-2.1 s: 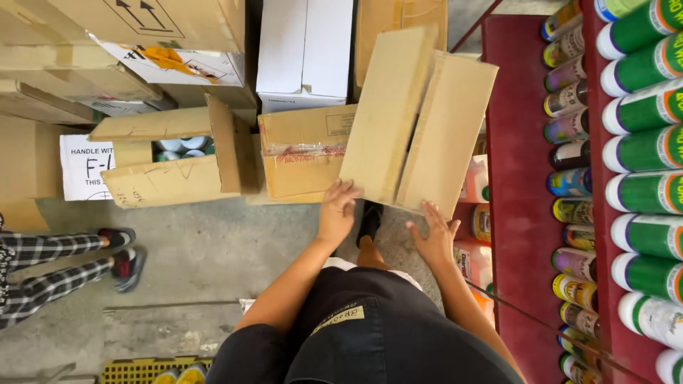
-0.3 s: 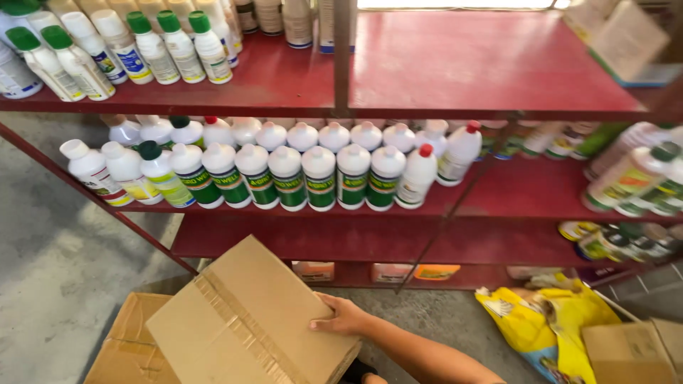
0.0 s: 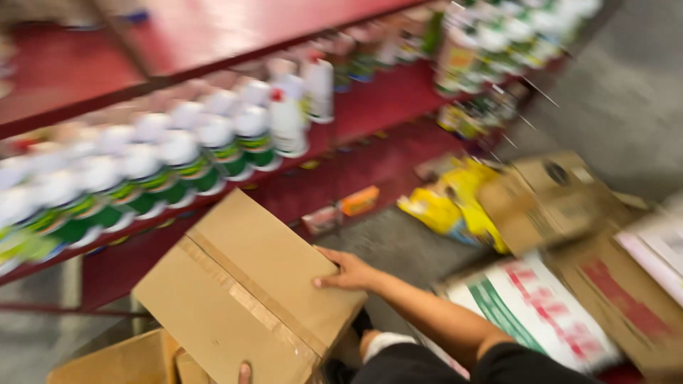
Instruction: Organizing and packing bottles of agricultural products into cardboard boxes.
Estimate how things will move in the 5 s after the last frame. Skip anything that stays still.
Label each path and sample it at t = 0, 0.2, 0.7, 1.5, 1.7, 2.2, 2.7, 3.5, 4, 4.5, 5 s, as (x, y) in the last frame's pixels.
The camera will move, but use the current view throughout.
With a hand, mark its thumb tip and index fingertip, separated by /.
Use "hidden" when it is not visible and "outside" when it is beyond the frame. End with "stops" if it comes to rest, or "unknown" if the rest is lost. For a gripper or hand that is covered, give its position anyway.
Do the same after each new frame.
plain brown cardboard box: (248, 293) (303, 269) (473, 206) (617, 132) (633, 124) (659, 115) (641, 126) (623, 127) (623, 127) hidden hidden
right hand: (317, 283)/(314, 247) (374, 273)/(375, 237) (524, 241)/(524, 219) (632, 188)/(638, 191) (644, 177)/(655, 182) (674, 155)/(682, 161) (669, 147)/outside (562, 128)/(576, 107) (506, 74)/(513, 44) (455, 47)/(461, 35) (447, 49)/(452, 43)

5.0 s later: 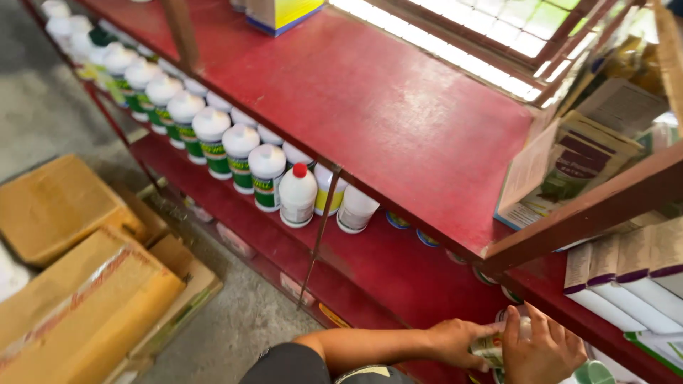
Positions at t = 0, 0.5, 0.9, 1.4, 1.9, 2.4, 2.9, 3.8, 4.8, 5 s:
left hand: (487, 367)/(499, 322) (474, 370)/(478, 325) (367, 324)/(363, 292) (162, 300)/(157, 279) (71, 295)/(61, 285) (76, 301)/(64, 301) (5, 329)/outside outside (26, 382)/outside outside/(11, 383)
right hand: (513, 306)/(529, 308) (522, 330)/(536, 324) (384, 309)/(390, 294) (175, 286)/(172, 267) (42, 269)/(34, 251) (58, 273)/(51, 262) (34, 306)/(33, 291) (10, 367)/(3, 362) (15, 378)/outside outside

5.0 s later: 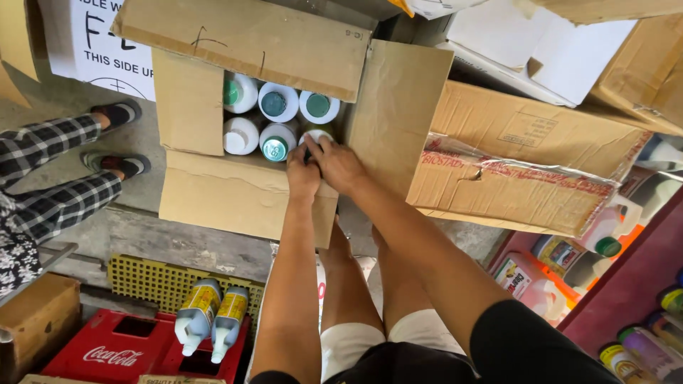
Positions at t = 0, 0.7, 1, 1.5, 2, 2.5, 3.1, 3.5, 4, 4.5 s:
white bottle with yellow-green label and dark green cap: (315, 145) (362, 275) outside outside outside hidden hidden hidden outside outside
left hand: (312, 158)/(307, 141) (305, 220)/(318, 214) (382, 285)/(384, 282) outside outside outside outside outside outside outside
right hand: (321, 164)/(308, 137) (366, 309)/(381, 275) outside outside outside unknown

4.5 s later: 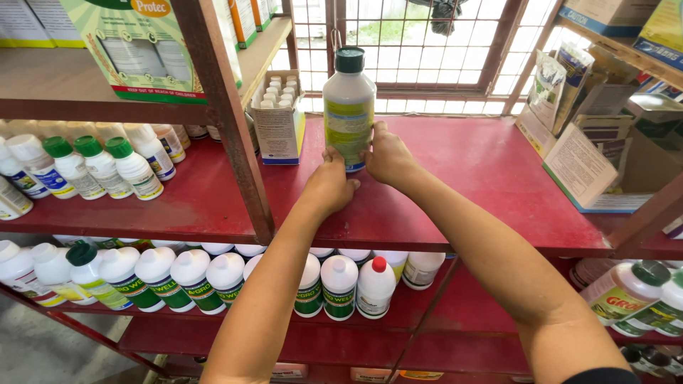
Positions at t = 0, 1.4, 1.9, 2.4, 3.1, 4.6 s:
white bottle with yellow-green label and dark green cap: (348, 113) (334, 104) (346, 108) stops
left hand: (357, 183)/(328, 145) (341, 158)/(305, 130) (325, 249)/(313, 209) outside/(265, 358) outside outside
right hand: (365, 152)/(374, 126) (348, 177)/(353, 126) (352, 246)/(364, 195) outside/(318, 337) outside outside

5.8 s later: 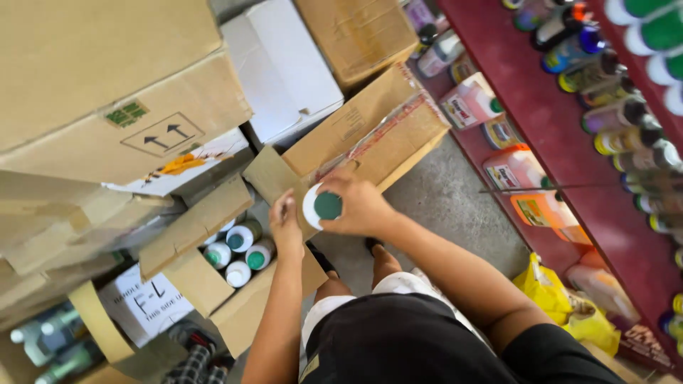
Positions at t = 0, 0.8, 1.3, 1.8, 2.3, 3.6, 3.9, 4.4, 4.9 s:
white bottle with orange stripe and green cap: (322, 206) outside outside outside outside outside outside outside outside
left hand: (290, 198)/(292, 192) (671, 168)/(682, 179) outside outside outside outside outside outside outside
right hand: (322, 225)/(320, 193) outside outside outside outside outside outside outside outside

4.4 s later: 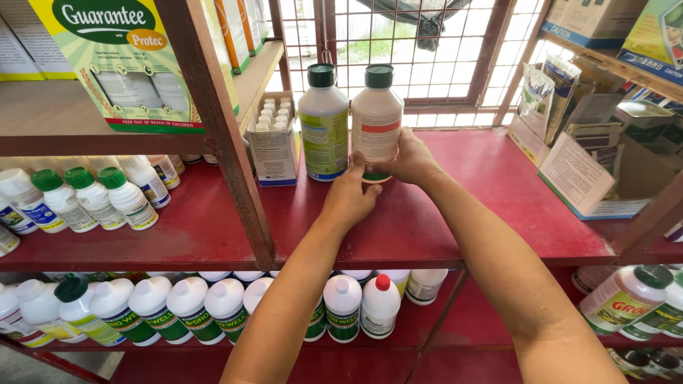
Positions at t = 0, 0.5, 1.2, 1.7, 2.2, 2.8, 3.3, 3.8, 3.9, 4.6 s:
white bottle with orange stripe and green cap: (376, 125) (378, 123) (364, 162) hidden hidden hidden hidden hidden hidden hidden
left hand: (377, 186)/(355, 152) (377, 186)/(355, 148) (343, 288)/(320, 255) outside outside outside outside outside outside outside
right hand: (367, 170)/(393, 134) (365, 164)/(397, 135) (355, 299)/(346, 231) outside outside outside outside outside outside outside

